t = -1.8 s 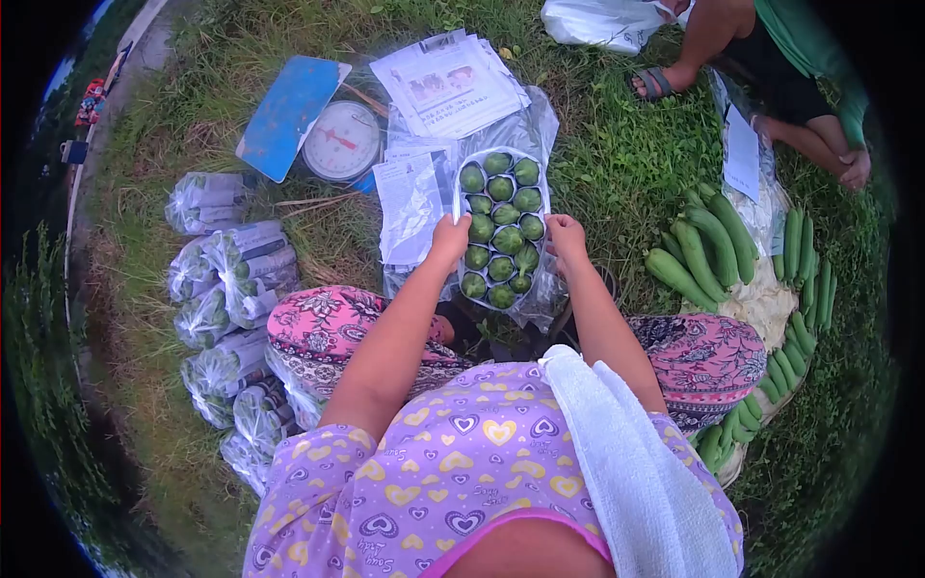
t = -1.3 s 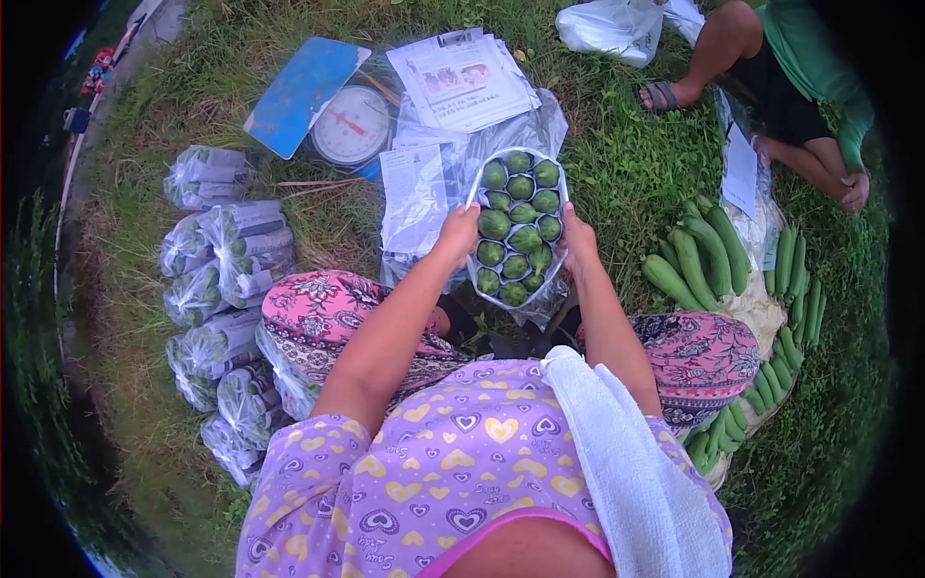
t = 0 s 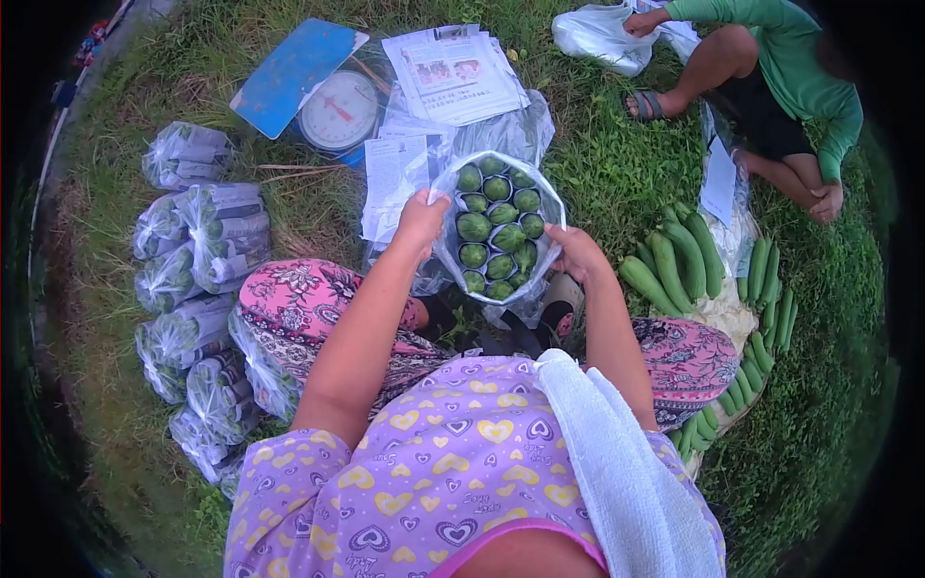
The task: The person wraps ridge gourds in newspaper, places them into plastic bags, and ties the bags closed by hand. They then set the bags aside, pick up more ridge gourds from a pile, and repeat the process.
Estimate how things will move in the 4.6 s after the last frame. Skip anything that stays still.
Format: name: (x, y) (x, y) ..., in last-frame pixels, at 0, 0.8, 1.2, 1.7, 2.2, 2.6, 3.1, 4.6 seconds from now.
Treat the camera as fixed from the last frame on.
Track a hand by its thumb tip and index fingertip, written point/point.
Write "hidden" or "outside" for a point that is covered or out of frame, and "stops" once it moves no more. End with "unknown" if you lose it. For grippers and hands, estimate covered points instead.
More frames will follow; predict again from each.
left hand: (449, 198)/(447, 197) (434, 206)/(419, 200) (460, 180)/(467, 169) (483, 180)/(495, 182) (507, 179)/(501, 186) (521, 212)/(512, 199) (515, 187)/(509, 191) (499, 192)/(488, 190)
right hand: (550, 224)/(549, 232) (573, 218)/(581, 219) (561, 230)/(566, 230) (497, 213)/(506, 204) (506, 192)/(510, 179) (528, 186)/(530, 190) (565, 163)/(555, 171) (519, 186)/(521, 186)

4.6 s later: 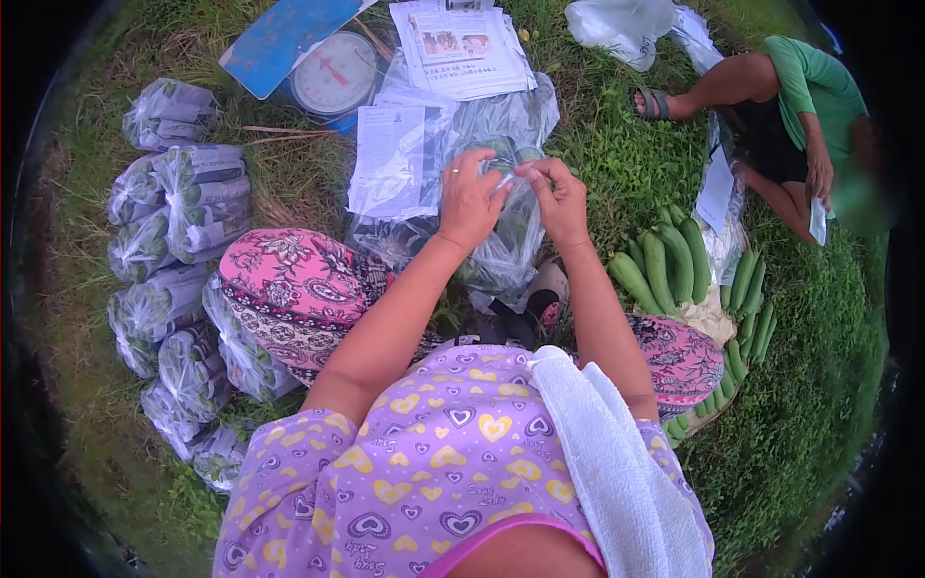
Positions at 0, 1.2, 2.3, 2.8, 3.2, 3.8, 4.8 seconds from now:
left hand: (507, 179)/(495, 176) (539, 214)/(520, 169) (516, 177)/(513, 185) (518, 202)/(515, 204) (513, 191)/(506, 189) (509, 202)/(502, 203) (502, 201)/(502, 213)
right hand: (529, 175)/(531, 175) (512, 200)/(522, 187) (499, 219)/(521, 184) (520, 211)/(519, 208) (519, 199)/(520, 213) (516, 182)/(528, 187) (547, 167)/(535, 176)

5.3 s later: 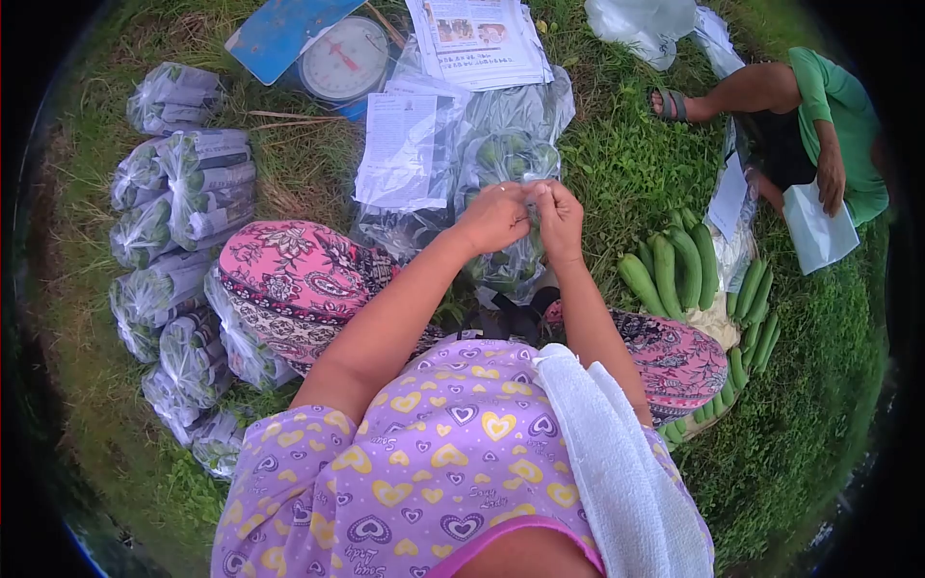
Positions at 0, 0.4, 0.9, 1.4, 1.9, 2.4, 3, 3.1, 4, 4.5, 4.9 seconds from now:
clear bag of newspaper-wrapped gourds: (507, 207) (507, 205) (511, 199) (520, 197) (518, 205) (517, 208) (518, 216) (518, 212) (536, 222) (532, 222) (525, 214)
left hand: (525, 223)/(515, 221) (525, 217)/(518, 215) (521, 177)/(519, 203) (531, 195)/(524, 221) (518, 215)/(510, 240) (496, 195)/(490, 213) (540, 189)/(532, 209) (543, 191)/(536, 208) (538, 222)/(540, 206) (530, 204)/(516, 215) (526, 197)/(520, 216)
right hand: (533, 191)/(532, 198) (530, 185)/(524, 180) (531, 166)/(540, 189) (548, 145)/(554, 166) (557, 151)/(556, 170) (567, 166)/(565, 188) (517, 221)/(520, 217) (524, 216)/(524, 215) (527, 206)/(527, 208) (538, 215)/(533, 202) (554, 202)/(554, 202)

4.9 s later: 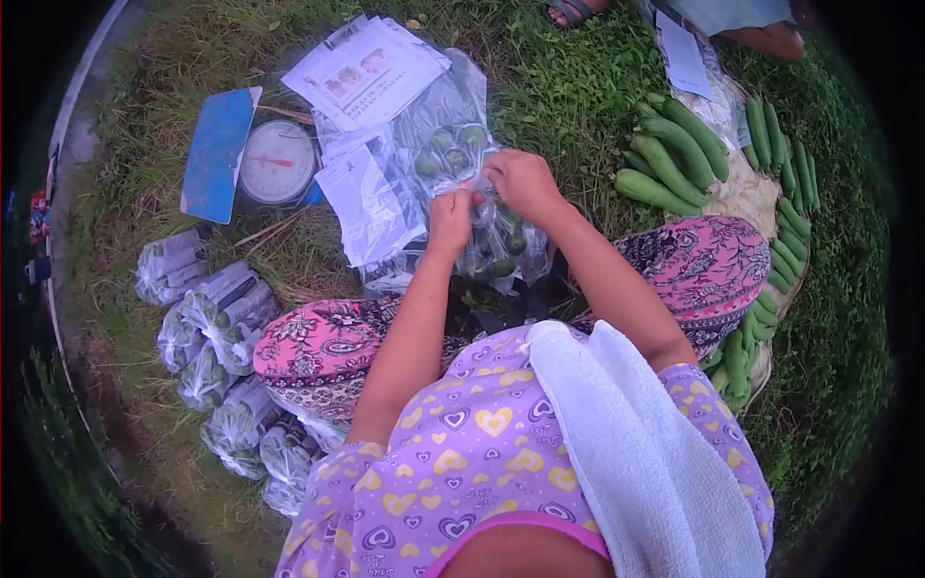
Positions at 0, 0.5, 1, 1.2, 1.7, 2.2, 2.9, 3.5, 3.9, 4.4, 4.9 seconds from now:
clear bag of newspaper-wrapped gourds: (474, 199) (468, 204) (471, 198) (472, 196) (471, 197) (465, 203) (437, 222) (443, 227) (445, 228) (452, 225) (461, 217)
clear bag of newspaper-wrapped gourds: (317, 425) (317, 425) (317, 425) (317, 425) (317, 425) (317, 425) (317, 425) (317, 425) (318, 406) stops
left hand: (465, 185)/(476, 203) (471, 200)/(468, 199) (469, 210)/(464, 205) (467, 206)/(460, 203) (459, 199)/(452, 188) (458, 195)/(450, 194) (481, 218)/(478, 220) (290, 318)/(291, 320) (301, 416)/(291, 415) (319, 402)/(317, 408) (313, 419)/(307, 423)
right hand: (488, 174)/(491, 173) (480, 187)/(471, 189) (477, 203)/(467, 196) (474, 202)/(468, 194) (472, 196)/(466, 191) (468, 189)/(457, 181) (478, 181)/(475, 178) (483, 178)/(468, 174) (484, 179)/(466, 170) (488, 176)/(468, 168) (488, 170)/(474, 164)

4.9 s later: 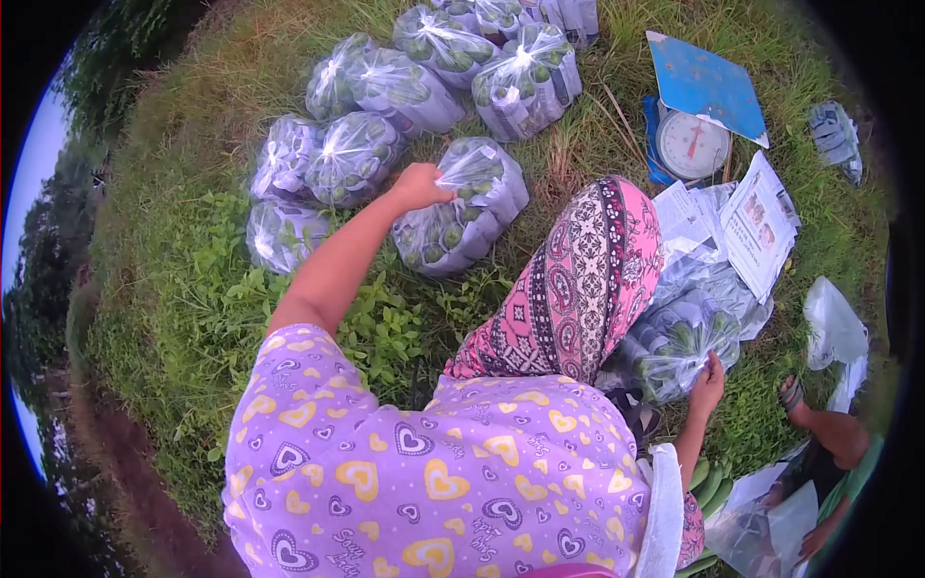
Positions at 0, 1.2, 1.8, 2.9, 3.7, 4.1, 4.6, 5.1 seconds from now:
clear bag of newspaper-wrapped gourds: (682, 354) (682, 352) (747, 283) (438, 241) (457, 225) stops
clear bag of newspaper-wrapped gourds: (460, 207) (404, 172) stops
left hand: (454, 200)/(440, 188) (484, 199)/(473, 180) (581, 258)/(581, 268) (399, 287)/(424, 267) (586, 256)/(597, 209) (706, 319)/(724, 292) (717, 317)/(721, 296) (682, 240)/(680, 267)
right hand: (708, 367)/(711, 353) (704, 362)/(712, 360) (796, 267)/(805, 276) (435, 244)/(441, 232) (725, 301)/(731, 283) (749, 477)/(757, 470) (721, 535)/(732, 525) (703, 554)/(712, 536)

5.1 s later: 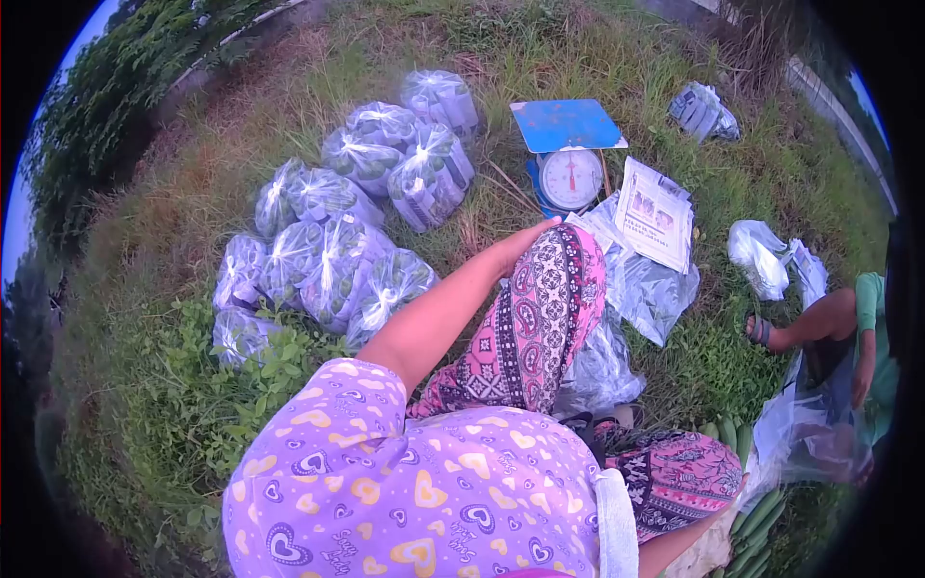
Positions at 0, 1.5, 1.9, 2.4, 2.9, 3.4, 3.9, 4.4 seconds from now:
empty clear plastic bag: (600, 368) (600, 368) (600, 368) (600, 368) (600, 368) (600, 368) (600, 368) (658, 264)
left hand: (559, 217)/(572, 243) (529, 281)/(537, 290) (530, 288)/(535, 297) (534, 285)/(535, 296) (545, 275)/(539, 284) (557, 269)/(546, 271) (550, 246)/(538, 248) (692, 221)/(679, 219)
right hand: (754, 461)/(751, 445) (634, 383)/(635, 364) (635, 379)/(639, 360) (644, 370)/(651, 348) (652, 391)/(660, 371) (635, 392)/(643, 376) (641, 391)/(649, 374) (730, 352)/(739, 326)

